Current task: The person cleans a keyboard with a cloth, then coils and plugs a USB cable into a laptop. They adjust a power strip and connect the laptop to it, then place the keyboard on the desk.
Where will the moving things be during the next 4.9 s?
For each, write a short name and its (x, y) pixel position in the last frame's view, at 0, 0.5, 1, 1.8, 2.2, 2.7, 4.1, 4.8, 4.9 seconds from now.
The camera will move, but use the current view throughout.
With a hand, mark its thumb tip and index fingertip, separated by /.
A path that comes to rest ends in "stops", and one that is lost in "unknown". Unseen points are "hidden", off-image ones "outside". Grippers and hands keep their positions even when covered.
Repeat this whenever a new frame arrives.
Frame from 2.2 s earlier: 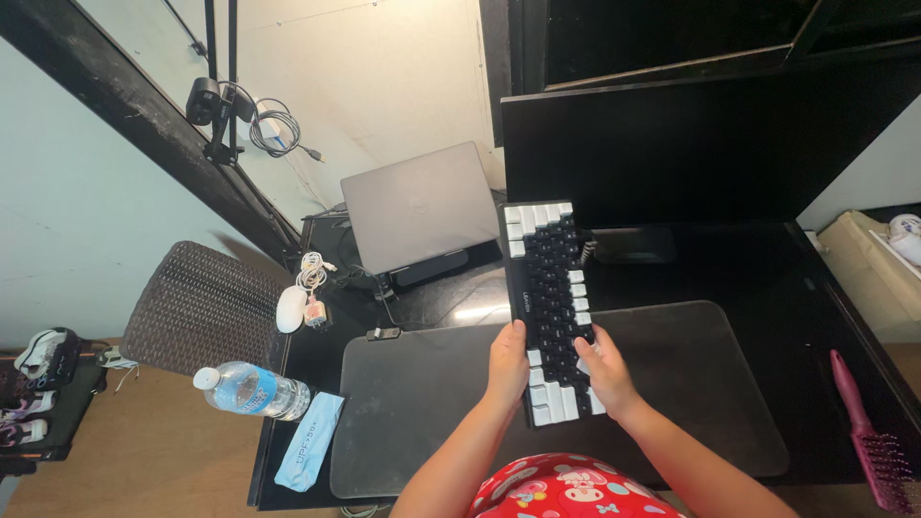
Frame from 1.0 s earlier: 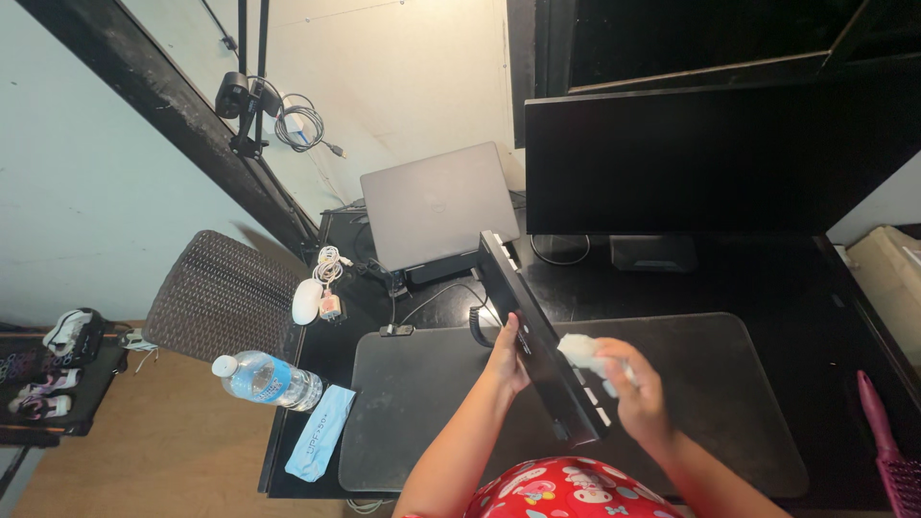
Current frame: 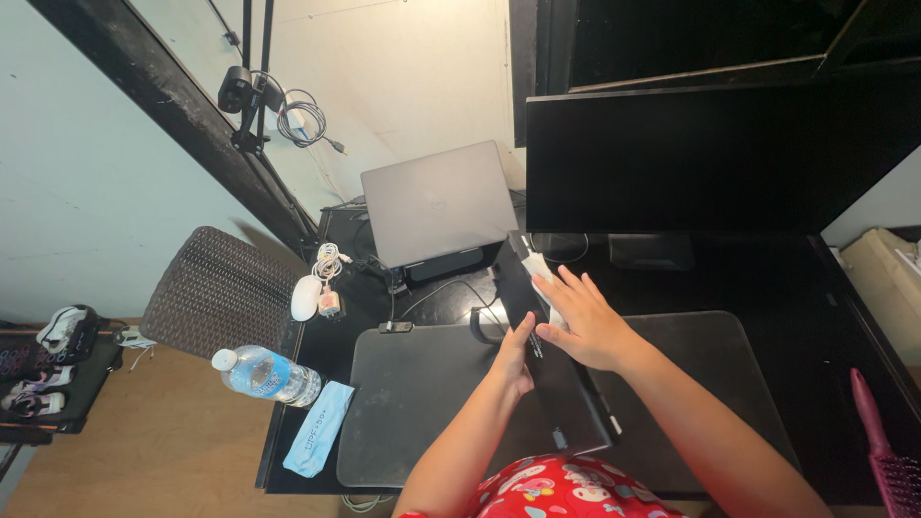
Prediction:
black and white keyboard: (555, 353) (549, 339) (541, 327) (543, 377) (543, 385) (541, 381) (551, 378) stops
white cleaning cloth: (543, 281) (570, 298) (607, 349) (577, 370) (576, 375) (580, 376) (592, 359) stops
black coiled USB cable: (476, 324) (476, 324) (476, 324) (476, 324) (476, 324) (476, 324) (420, 290) (441, 297) (448, 295)
left hand: (529, 313)/(537, 310) (509, 310)/(520, 308) (500, 313)/(508, 301) (484, 365)/(483, 348) (485, 369)/(478, 355) (486, 379)/(466, 358) (488, 341)/(482, 342) (496, 334)/(491, 331) (498, 328)/(493, 325)
right hand: (539, 331)/(538, 280) (576, 344)/(573, 298) (581, 371)/(579, 349) (605, 399)/(584, 380) (595, 418)/(581, 380) (590, 412)/(591, 385) (587, 398)/(591, 363) stops

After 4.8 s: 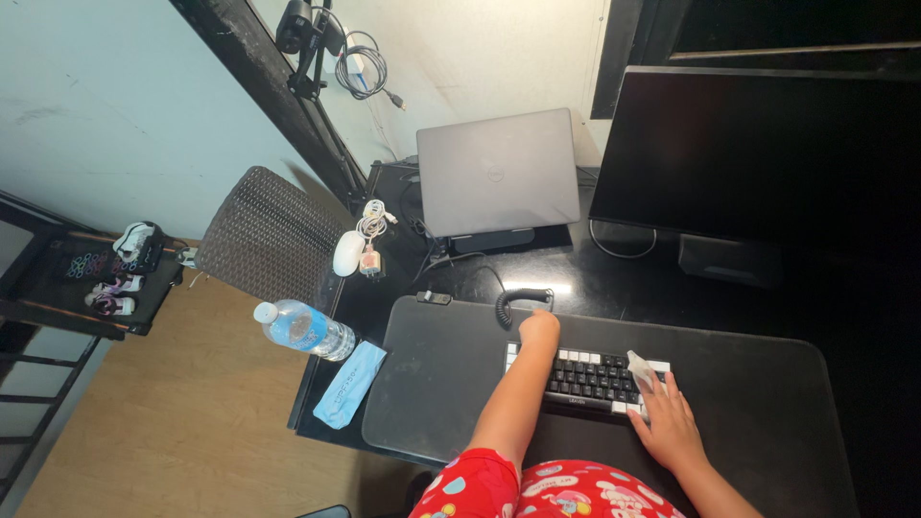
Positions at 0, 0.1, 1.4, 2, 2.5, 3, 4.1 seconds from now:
white cleaning cloth: (640, 370) (640, 366) (704, 386) stops
black coiled USB cable: (518, 298) (523, 295) (746, 390) (839, 447) (912, 492) outside (424, 377)
left hand: (540, 322)/(535, 317) (544, 316)/(539, 312) (598, 436)/(598, 389) (502, 339)/(496, 302) (537, 354)/(548, 317) (525, 344)/(523, 341) (435, 280)/(445, 302)
right hand: (630, 410)/(641, 378) (628, 408)/(639, 374) (796, 404)/(752, 391) unknown

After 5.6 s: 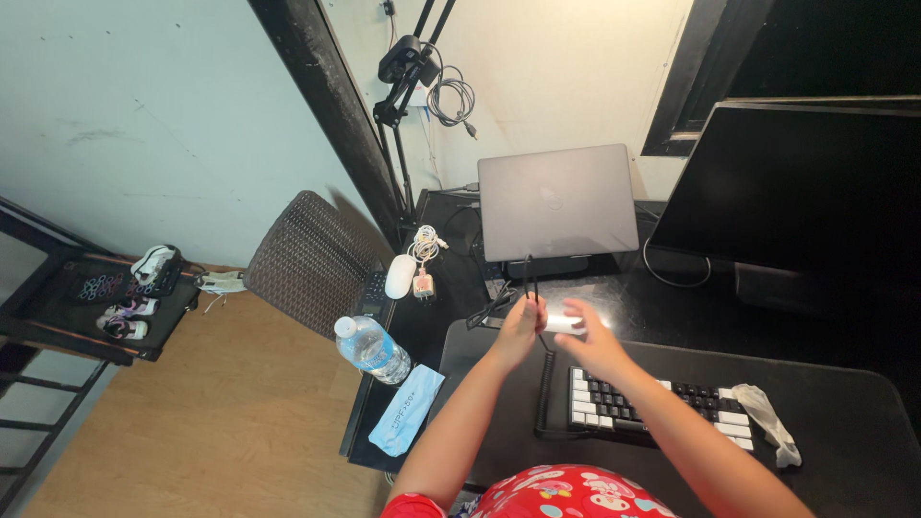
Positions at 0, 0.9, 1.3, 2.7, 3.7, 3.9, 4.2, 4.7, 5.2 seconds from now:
black coiled USB cable: (545, 367) (564, 328) (575, 334) (572, 341) (588, 343) (595, 344) (548, 335) (542, 326) (580, 338)
left hand: (527, 298)/(541, 315) (549, 376)/(545, 340) (548, 341)/(543, 350) (553, 356)/(539, 359) (495, 321)/(483, 282) (505, 326)/(491, 307) (527, 295)/(533, 312) (552, 319)/(549, 313) (491, 309)/(496, 314)
right hand: (559, 338)/(565, 304) (582, 344)/(585, 346) (580, 331)/(577, 317) (581, 352)/(574, 316) (596, 354)/(603, 369) (606, 348)/(614, 363) (560, 343)/(554, 356) (545, 338)/(542, 355) (609, 357)/(603, 360)

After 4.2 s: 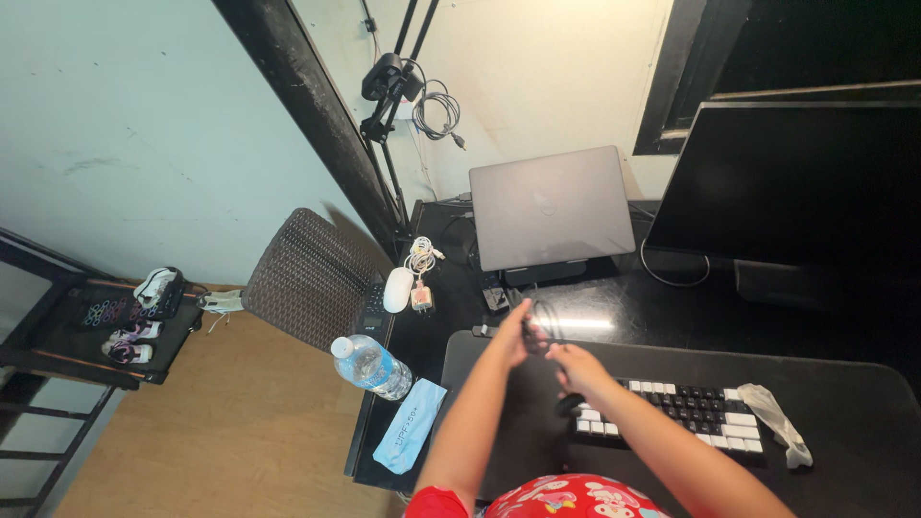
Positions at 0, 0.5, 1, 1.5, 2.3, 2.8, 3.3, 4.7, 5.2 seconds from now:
black coiled USB cable: (547, 338) (540, 330) (579, 339) (558, 328) (610, 357) (624, 369) (632, 378) (603, 395) (578, 379)
left hand: (524, 299)/(531, 316) (550, 322)/(547, 316) (488, 315)/(493, 320) (511, 309)/(534, 315) (576, 345)/(589, 362) (611, 366)/(626, 369) (610, 373)/(623, 374) (593, 369)/(605, 365) (581, 355)/(589, 353)
right hand: (558, 346)/(553, 359) (544, 341)/(542, 359) (609, 357)/(604, 360) (669, 385)/(630, 372) (660, 401)/(656, 401) (620, 397)/(621, 395) (651, 384)/(639, 392) (611, 435)/(617, 434) (699, 470)/(716, 480)

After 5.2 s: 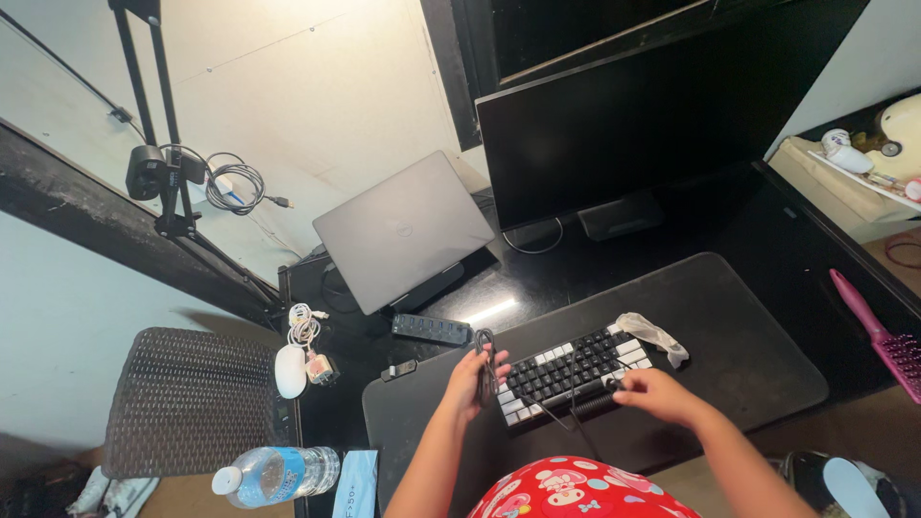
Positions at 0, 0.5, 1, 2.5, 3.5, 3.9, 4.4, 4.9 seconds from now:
black coiled USB cable: (492, 374) (580, 379) (589, 381) (561, 314) (543, 339) (537, 331) (514, 328) (522, 342)
left hand: (484, 352)/(491, 344) (518, 374)/(508, 331) (565, 387)/(566, 379) (519, 325)/(523, 324) (519, 353)/(526, 357) (518, 349)/(523, 347) (506, 342)/(513, 342) (485, 348)/(488, 343)
right hand: (615, 399)/(631, 398) (599, 417)/(607, 412) (607, 371)/(608, 370) (685, 325)/(686, 318) (552, 336)/(546, 333) (556, 334)/(556, 344) (534, 335)/(525, 327) (545, 368)/(559, 364)

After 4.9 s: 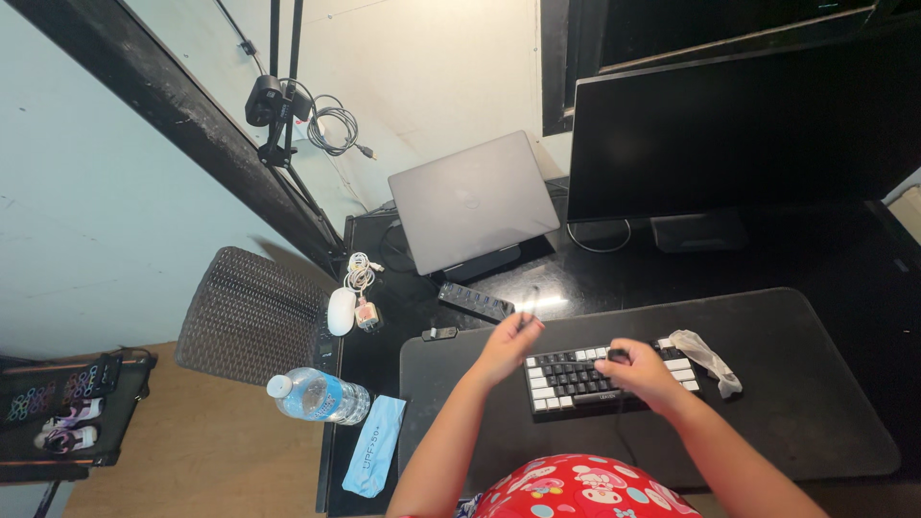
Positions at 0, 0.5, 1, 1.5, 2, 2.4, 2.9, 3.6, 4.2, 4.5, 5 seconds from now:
black coiled USB cable: (576, 337) (554, 331) (526, 309) (510, 296) (561, 333) (558, 311) (504, 279) (537, 316) (530, 303) (510, 300) (446, 279)
left hand: (537, 332)/(541, 329) (582, 364)/(579, 356) (530, 309)/(536, 332) (519, 310)/(512, 320) (573, 384)/(574, 352) (575, 340)/(577, 342) (521, 280)/(530, 292) (554, 343)/(551, 341) (557, 337)/(556, 334) (524, 300)/(535, 307) (447, 271)/(463, 291)
right hand: (593, 368)/(608, 368) (545, 319)/(564, 322) (575, 374)/(575, 365) (610, 356)/(621, 368) (578, 304)/(606, 315) (567, 283)/(580, 297) (576, 373)/(578, 376) (604, 331)/(626, 342) (528, 275)/(543, 286) (540, 296)/(544, 287) (537, 403)/(534, 401)

